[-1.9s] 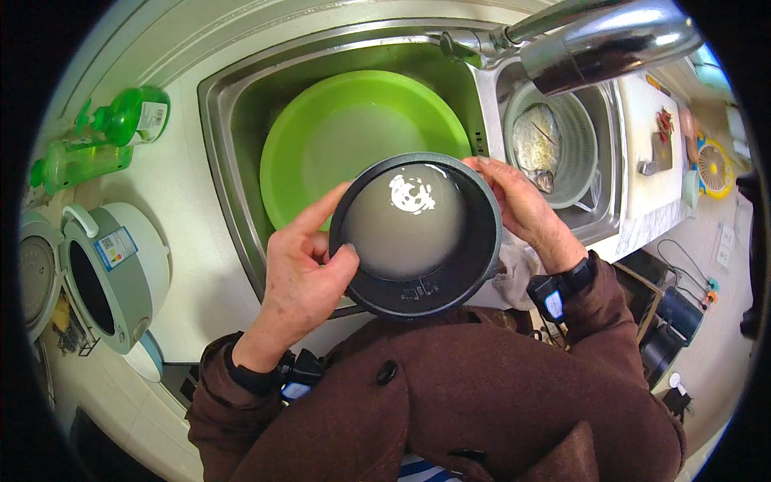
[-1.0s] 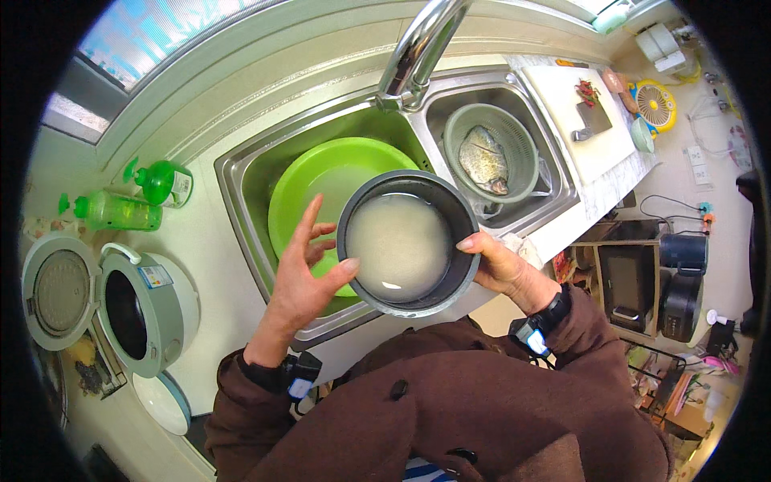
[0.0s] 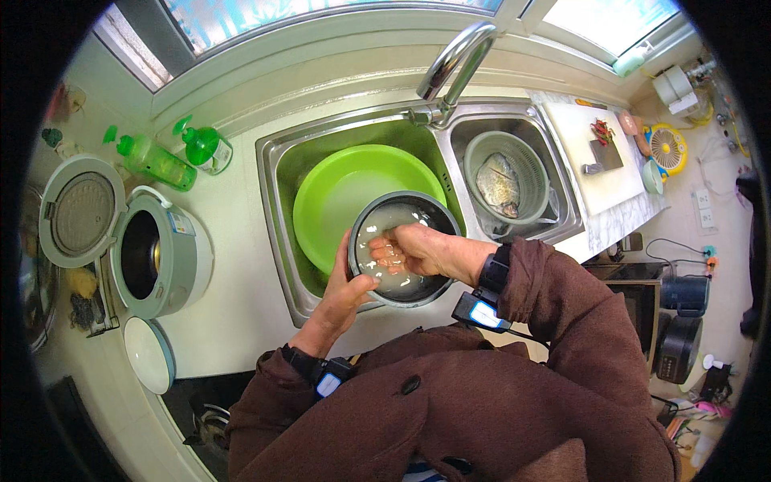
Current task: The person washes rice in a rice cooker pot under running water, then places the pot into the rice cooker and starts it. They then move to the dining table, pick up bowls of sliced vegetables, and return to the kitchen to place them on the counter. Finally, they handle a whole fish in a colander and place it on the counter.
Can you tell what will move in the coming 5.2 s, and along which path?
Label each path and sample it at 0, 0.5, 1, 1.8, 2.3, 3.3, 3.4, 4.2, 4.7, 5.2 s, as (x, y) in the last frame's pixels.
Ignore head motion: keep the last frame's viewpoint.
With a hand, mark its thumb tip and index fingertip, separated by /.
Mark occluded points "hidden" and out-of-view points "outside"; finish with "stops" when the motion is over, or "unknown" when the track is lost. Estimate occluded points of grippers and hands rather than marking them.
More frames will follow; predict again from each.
dark rice cooker inner pot: (405, 249) (406, 255) (406, 256) (399, 262) (384, 234) (356, 269) (360, 269) (366, 195) (376, 219) (393, 221)
left hand: (371, 283)/(359, 235) (372, 286)/(359, 241) (374, 285)/(358, 240) (368, 291)/(354, 248) (364, 267)/(344, 231) (336, 299)/(335, 284) (339, 303)/(334, 284) (342, 234)/(348, 214) (358, 250)/(344, 223) (376, 252)/(358, 223)
right hand: (384, 236)/(370, 246) (388, 234)/(378, 239) (382, 243)/(373, 259) (380, 251)/(375, 266) (382, 237)/(377, 226) (417, 194)/(409, 191) (418, 196)/(410, 194) (422, 124)/(416, 136) (360, 203)/(353, 218) (383, 229)/(371, 221)

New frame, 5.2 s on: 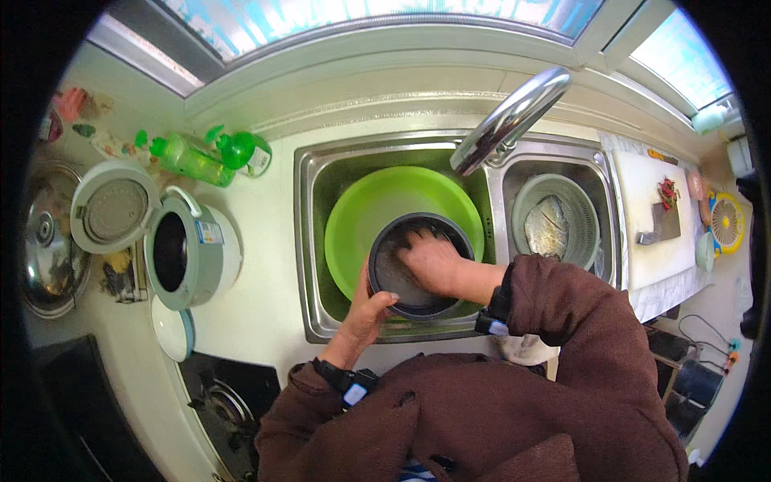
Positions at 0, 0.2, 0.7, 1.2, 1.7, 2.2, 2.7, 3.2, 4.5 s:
dark rice cooker inner pot: (420, 265) (420, 267) (417, 264) (404, 258) (414, 242) (430, 217) (430, 216) (427, 215) (413, 255)
left hand: (393, 297)/(386, 256) (393, 300)/(388, 259) (389, 293)/(380, 253) (379, 288)/(368, 250) (382, 274)/(379, 238) (394, 250)/(404, 226) (394, 250)/(401, 224) (391, 246)/(407, 232) (385, 285)/(374, 246)
right hand: (411, 266)/(401, 254) (416, 288)/(402, 279) (426, 281)/(418, 280) (397, 273)/(388, 259) (481, 151)/(462, 167) (461, 153)/(460, 172) (460, 151)/(455, 176) (448, 167)/(445, 171) (398, 261)/(401, 276)

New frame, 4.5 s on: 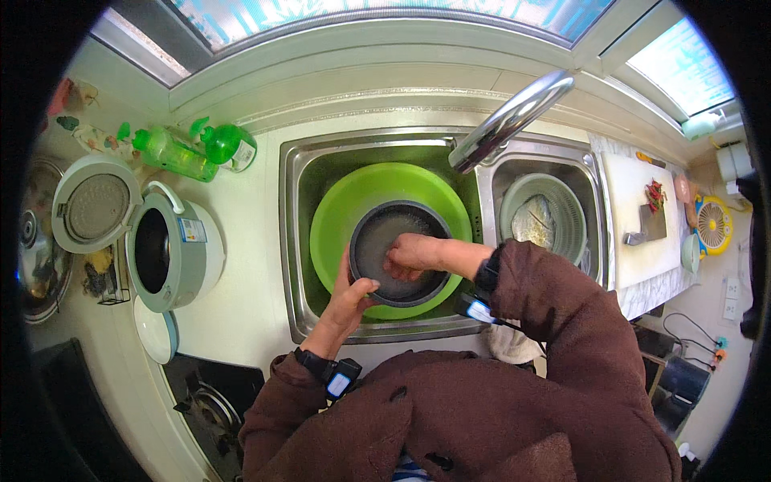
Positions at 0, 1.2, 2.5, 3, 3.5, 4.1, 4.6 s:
dark rice cooker inner pot: (401, 253) (379, 251) (353, 268) (353, 267) (351, 260) (360, 253) (388, 274)
left hand: (374, 284)/(361, 243) (355, 276)/(339, 248) (339, 279)/(314, 264) (340, 278)/(310, 261) (322, 285)/(329, 273) (334, 288)/(333, 253) (357, 303)/(342, 259)
right hand: (385, 259)/(388, 274) (435, 173)/(409, 181) (391, 211)/(363, 215) (391, 211)/(365, 216) (388, 214)/(383, 219) (391, 246)/(375, 231) (377, 271)/(366, 260)

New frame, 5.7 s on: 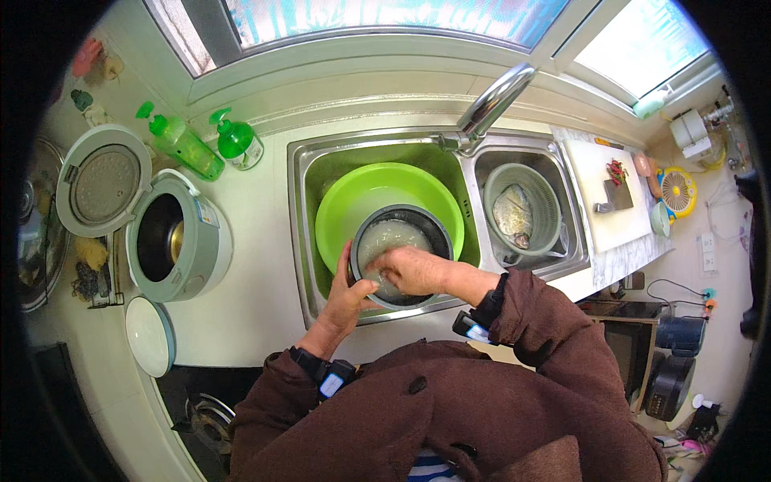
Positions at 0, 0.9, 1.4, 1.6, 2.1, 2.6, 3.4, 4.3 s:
dark rice cooker inner pot: (401, 255) (406, 264) (405, 266) (405, 262) (389, 250) (394, 260) (411, 310) (395, 212)
whitish dishcloth: (500, 306) (500, 306) (500, 306) (500, 306) (500, 306) (509, 291) (378, 283) (416, 287)
left hand: (372, 284)/(355, 241) (376, 290)/(364, 245) (378, 291)/(364, 249) (375, 287)/(360, 246) (365, 275)/(354, 243) (368, 284)/(367, 254) (374, 317)/(373, 280) (383, 243)/(368, 219)
right hand: (389, 276)/(375, 267) (384, 257)/(379, 276) (383, 262)/(378, 272) (384, 254)/(381, 270) (430, 232)/(422, 206) (501, 306)/(504, 288) (389, 289)/(371, 274) (408, 273)/(412, 262)

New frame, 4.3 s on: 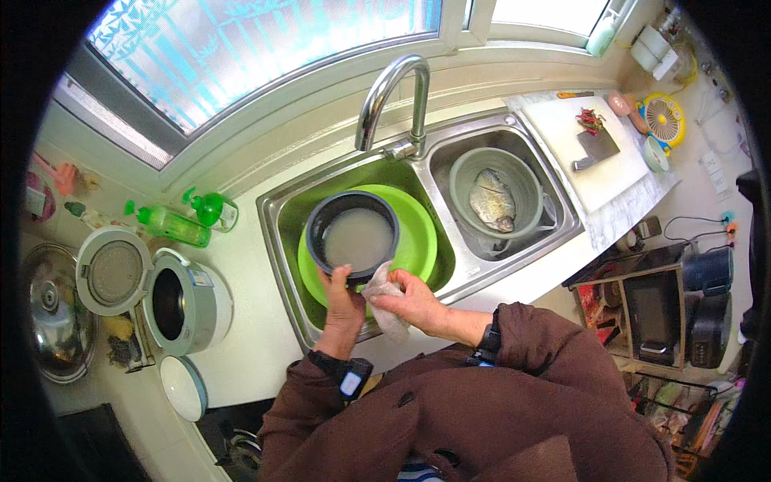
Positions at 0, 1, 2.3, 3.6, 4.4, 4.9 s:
dark rice cooker inner pot: (353, 236) (354, 305) (293, 350) (275, 411) (269, 381) (322, 323)
whitish dishcloth: (385, 301) (382, 261) (396, 309) (276, 283) (279, 330) (279, 330)
left hand: (346, 268)/(333, 249) (338, 329)/(343, 334) (280, 380)/(285, 371) (275, 440)/(275, 429) (264, 412)/(267, 395) (303, 350)/(314, 343)
right hand: (377, 289)/(384, 277) (382, 256)/(361, 269) (420, 318)/(404, 309) (301, 290)/(285, 286) (280, 326)/(265, 309) (343, 304)/(329, 279)

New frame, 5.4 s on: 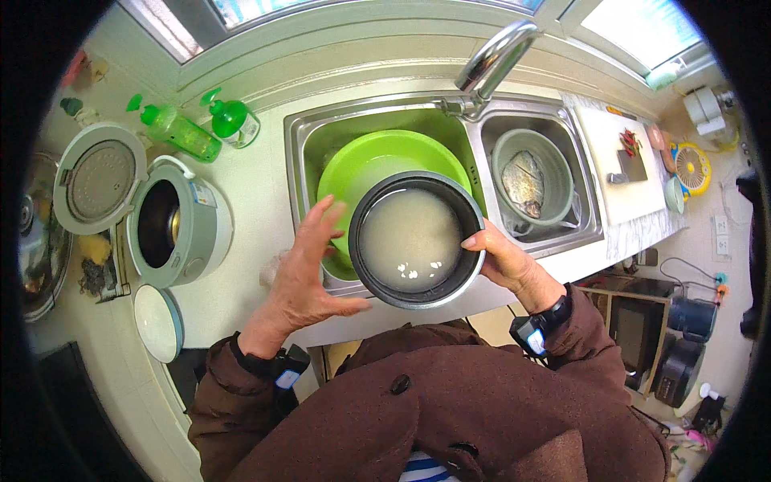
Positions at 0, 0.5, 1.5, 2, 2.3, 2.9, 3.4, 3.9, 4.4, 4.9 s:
dark rice cooker inner pot: (417, 240) (421, 241) (417, 235) (416, 245) (415, 243) (413, 239) (397, 229) (304, 217) (179, 273) (190, 314)
whitish dishcloth: (275, 270) (275, 270) (275, 270) (275, 270) (275, 270) (275, 270) (275, 270) (282, 268) (290, 266) (243, 258)
left hand: (366, 290)/(348, 217) (383, 287)/(376, 270) (379, 278)/(367, 258) (374, 280)/(365, 262) (372, 277)/(363, 259) (371, 274)/(362, 256) (367, 271)/(355, 254) (303, 283)/(284, 273) (209, 332)/(187, 336) (223, 359)/(204, 367)
right hand: (467, 243)/(440, 208) (468, 238)/(445, 222) (484, 198)/(449, 209) (479, 200)/(444, 212) (474, 203)/(442, 213) (469, 198)/(441, 210) (466, 194)/(432, 209) (407, 172)/(386, 179) (291, 249)/(275, 234) (256, 263)/(241, 243)

